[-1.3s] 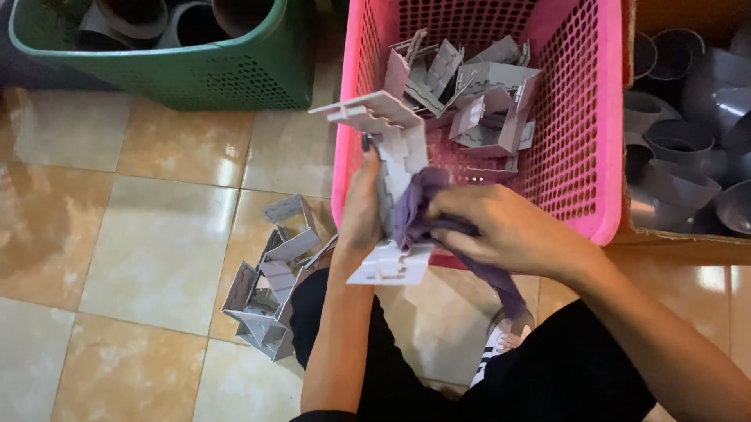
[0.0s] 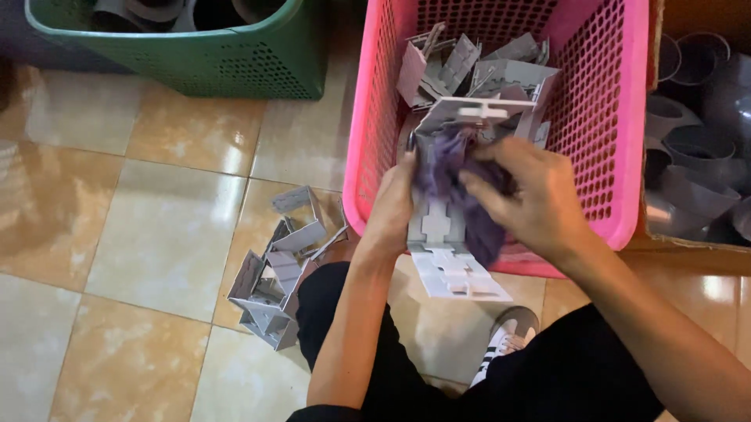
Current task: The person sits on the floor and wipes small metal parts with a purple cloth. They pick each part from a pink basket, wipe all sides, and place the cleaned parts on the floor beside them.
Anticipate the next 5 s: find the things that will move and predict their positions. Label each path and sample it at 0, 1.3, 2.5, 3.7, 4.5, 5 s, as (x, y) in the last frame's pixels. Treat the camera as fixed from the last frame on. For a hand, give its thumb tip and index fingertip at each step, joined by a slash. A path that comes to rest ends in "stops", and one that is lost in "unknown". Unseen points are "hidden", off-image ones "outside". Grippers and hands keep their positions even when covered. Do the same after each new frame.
gray hinged metal part: (441, 217) (446, 168) (444, 161) (450, 164) (443, 219) (420, 164)
purple cloth: (458, 182) (430, 228) (478, 150) (407, 148) (424, 151) (431, 152)
left hand: (415, 148)/(440, 164) (411, 147)/(427, 145) (371, 143)/(413, 131) (394, 148)/(433, 134) (371, 122)/(435, 132) (385, 140)/(442, 143)
right hand: (460, 186)/(468, 168) (444, 225)/(433, 223) (461, 149)/(466, 160) (441, 177)/(433, 155) (436, 209)/(440, 170) (441, 179)/(456, 121)

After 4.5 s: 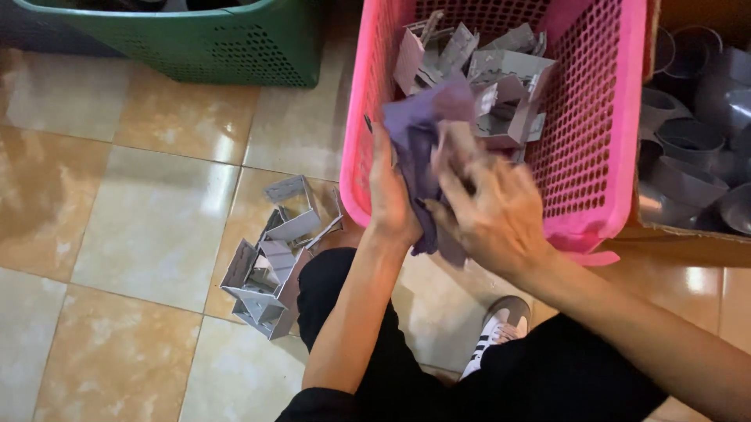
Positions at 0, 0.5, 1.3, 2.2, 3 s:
gray hinged metal part: (440, 211) (418, 154) (452, 169) (482, 187) (408, 152)
purple cloth: (422, 141) (430, 142) (479, 117) (495, 103) (437, 141)
left hand: (368, 110)/(434, 121) (383, 128)/(441, 132) (477, 208)/(480, 149) (410, 141)/(472, 145) (383, 128)/(424, 135)
right hand: (434, 200)/(438, 161) (439, 170)/(455, 110) (499, 144)/(466, 94) (475, 128)/(493, 85) (429, 222)/(430, 183)

